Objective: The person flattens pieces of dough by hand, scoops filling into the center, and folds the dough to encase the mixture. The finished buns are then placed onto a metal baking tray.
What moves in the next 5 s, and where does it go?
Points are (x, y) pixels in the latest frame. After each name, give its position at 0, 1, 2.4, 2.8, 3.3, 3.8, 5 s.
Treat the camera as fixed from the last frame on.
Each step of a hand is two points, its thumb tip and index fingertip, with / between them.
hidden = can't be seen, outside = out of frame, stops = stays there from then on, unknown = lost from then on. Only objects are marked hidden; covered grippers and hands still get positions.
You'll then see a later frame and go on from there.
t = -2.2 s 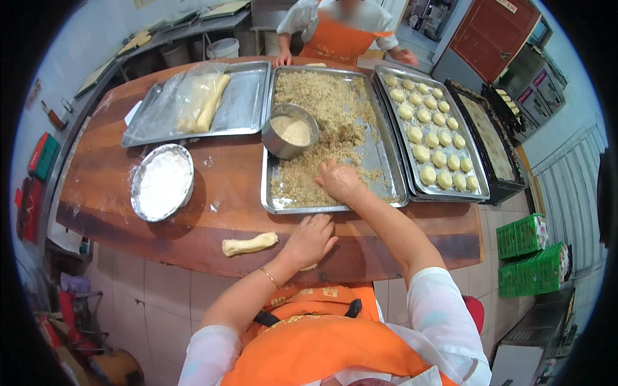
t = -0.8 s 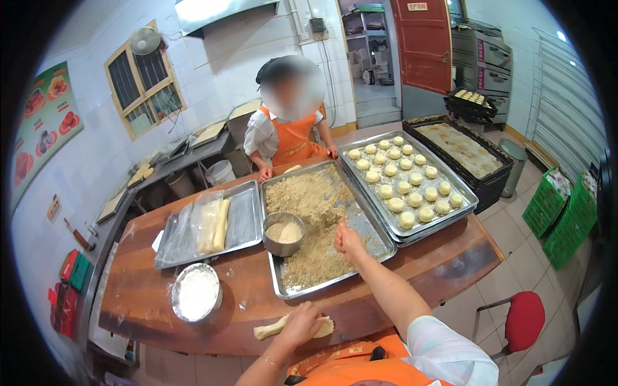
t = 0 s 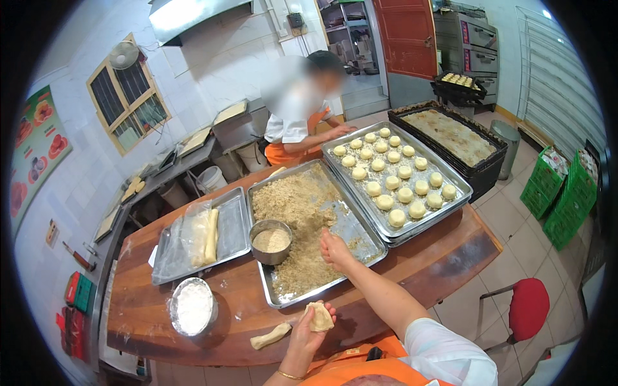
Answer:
round dough wrapper / bun: (320, 317) (313, 264) (297, 267) (294, 269) (291, 269) (294, 271) (316, 255)
handful of crumbly filling: (324, 250) (317, 264) hidden hidden hidden hidden hidden
left hand: (310, 307)/(320, 303) (305, 260)/(311, 254) (285, 256)/(293, 257) (282, 261)/(292, 260) (279, 261)/(289, 261) (280, 260)/(292, 263) (301, 245)/(312, 241)
right hand: (324, 229)/(323, 247) (317, 260)/(310, 248) (302, 269)/(297, 262) (295, 269)/(291, 264) (293, 269)/(288, 263) (298, 275)/(290, 270) (312, 252)/(308, 236)

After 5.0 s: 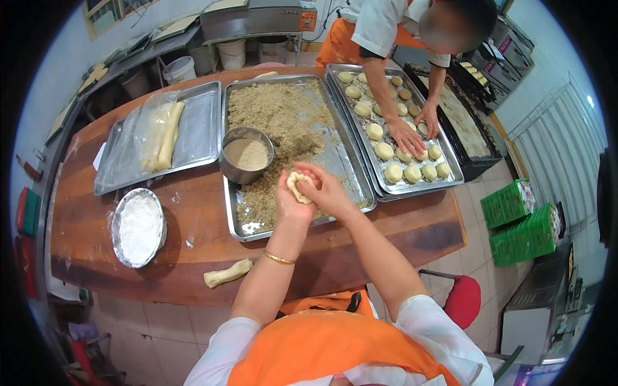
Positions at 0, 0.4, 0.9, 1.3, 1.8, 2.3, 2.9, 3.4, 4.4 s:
round dough wrapper / bun: (301, 187) (302, 192) (309, 194) (315, 200) (326, 205) (319, 217) (386, 236) (379, 230) (346, 237)
left hand: (283, 169)/(299, 168) (286, 178)/(297, 172) (295, 176)/(308, 174) (295, 185)/(318, 182) (300, 195)/(322, 187) (300, 199)/(323, 193) (321, 251)/(331, 241) (333, 209)/(336, 203) (327, 226)/(338, 219)
right hand: (300, 184)/(298, 163) (305, 187)/(308, 157) (309, 193)/(300, 165) (307, 226)/(301, 180) (310, 216)/(304, 188) (308, 215)/(299, 200) (393, 220)/(376, 223) (382, 217)/(366, 219) (340, 234)/(311, 227)

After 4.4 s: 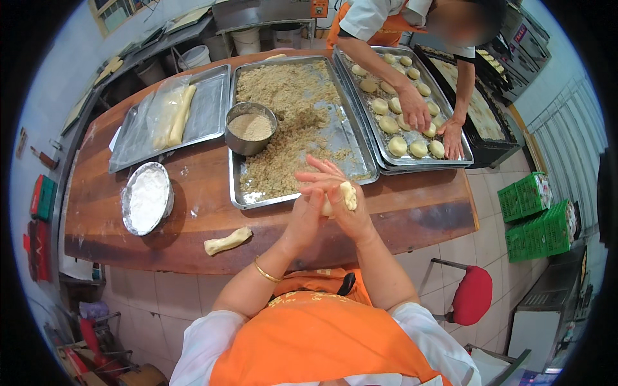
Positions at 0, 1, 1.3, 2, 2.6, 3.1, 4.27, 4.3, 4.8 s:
round dough wrapper / bun: (338, 200) (335, 201) (334, 206) (332, 208) (325, 204) (314, 195) (305, 203) stops
left hand: (317, 187)/(333, 184) (328, 204)/(337, 185) (326, 205)/(334, 189) (309, 203)/(331, 193) (322, 203)/(333, 190) (297, 184)/(315, 178) (292, 195)/(312, 188) (291, 196)/(312, 189) (289, 188)/(315, 192)
right hand: (327, 192)/(302, 188) (341, 181)/(305, 186) (339, 186)/(301, 191) (348, 185)/(300, 187) (331, 187)/(313, 185) (331, 189)/(334, 184) (321, 205)/(321, 195) (320, 205)/(320, 196) (315, 212)/(313, 203)

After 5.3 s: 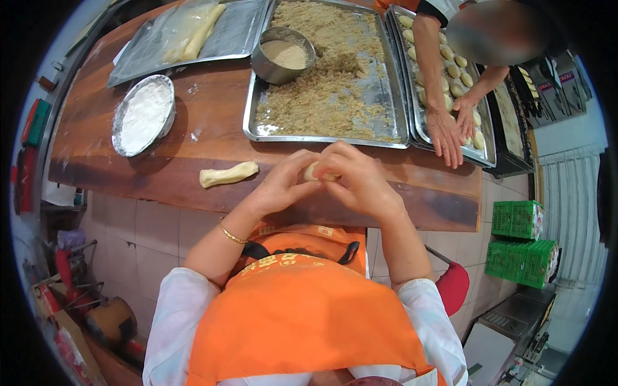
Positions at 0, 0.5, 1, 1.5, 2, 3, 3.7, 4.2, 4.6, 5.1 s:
round dough wrapper / bun: (313, 173) (297, 181) (294, 186) (295, 187) (309, 177) (319, 190) (317, 188) (320, 182) (313, 178) (310, 172)
left hand: (321, 188)/(326, 164) (292, 191)/(301, 161) (287, 193)/(290, 176) (286, 196)/(292, 174) (297, 171)/(314, 156) (309, 176)/(334, 168) (309, 187)/(329, 173) (308, 184)/(331, 165) (305, 168)/(330, 167) (301, 165)/(321, 160)
right hand: (332, 179)/(328, 169) (305, 194)/(309, 172) (306, 198)/(306, 177) (306, 198)/(306, 180) (286, 200)/(303, 150) (320, 181)/(298, 173) (329, 173)/(292, 170) (339, 165)/(296, 167) (311, 167)/(318, 162) (330, 170)/(333, 160)

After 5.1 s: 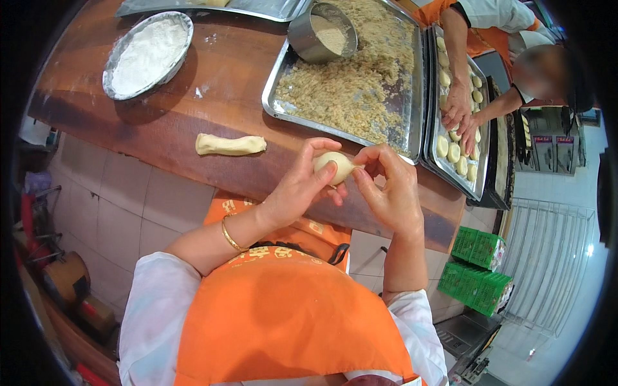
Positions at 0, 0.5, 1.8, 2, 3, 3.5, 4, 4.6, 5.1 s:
round dough wrapper / bun: (333, 168) (330, 163) (324, 180) (319, 181) (309, 182) (299, 183) (300, 185) (290, 184) (301, 180)
left hand: (329, 160)/(344, 158) (318, 150)/(341, 154) (321, 159)/(333, 166) (315, 164)/(327, 168) (316, 193)/(321, 172) (300, 192)/(308, 173) (320, 158)/(326, 147) (320, 167)/(333, 145) (306, 182)/(312, 151)
right hand: (354, 172)/(361, 163) (353, 171)/(353, 164) (340, 186)/(341, 181) (337, 191)/(339, 184) (324, 185)/(326, 178) (318, 187)/(319, 182) (360, 185)/(361, 181) (368, 194)/(368, 191) (359, 208)/(356, 206)

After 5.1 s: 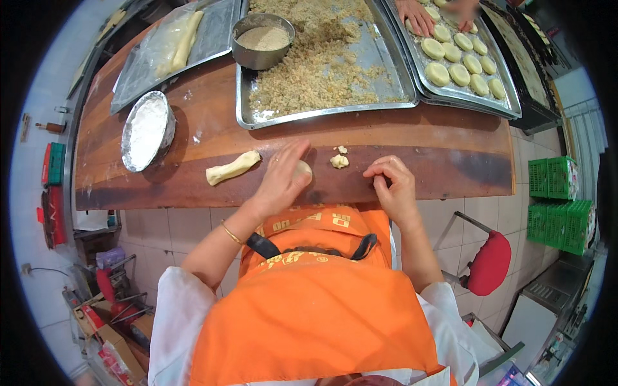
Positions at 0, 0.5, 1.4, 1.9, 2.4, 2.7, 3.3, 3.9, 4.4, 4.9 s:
round dough wrapper / bun: (302, 173) (302, 177) (446, 151) stops
short dough log: (233, 169) (233, 169) (243, 164) (256, 171) (249, 166) (245, 164) (237, 158) stops
small chunk of dough: hidden hidden hidden hidden hidden (310, 138) (349, 163) (318, 173) (323, 187) (324, 186)
left hand: (307, 172)/(305, 142) (315, 187)/(312, 151) (240, 164)/(236, 144) (249, 181)/(249, 168) (260, 171)/(260, 167) (253, 164)/(252, 150) (329, 163)/(334, 150) (306, 181)/(319, 172) (358, 166)/(367, 129) (359, 156)/(371, 129)
right hand: (378, 178)/(371, 176) (346, 176)/(341, 176) (438, 154)/(450, 137) (262, 179)/(255, 161) (269, 174)/(275, 171) (309, 138)/(294, 137) (353, 162)/(351, 155) (356, 148)/(353, 143) (387, 139)/(384, 134) (389, 153)/(387, 148)

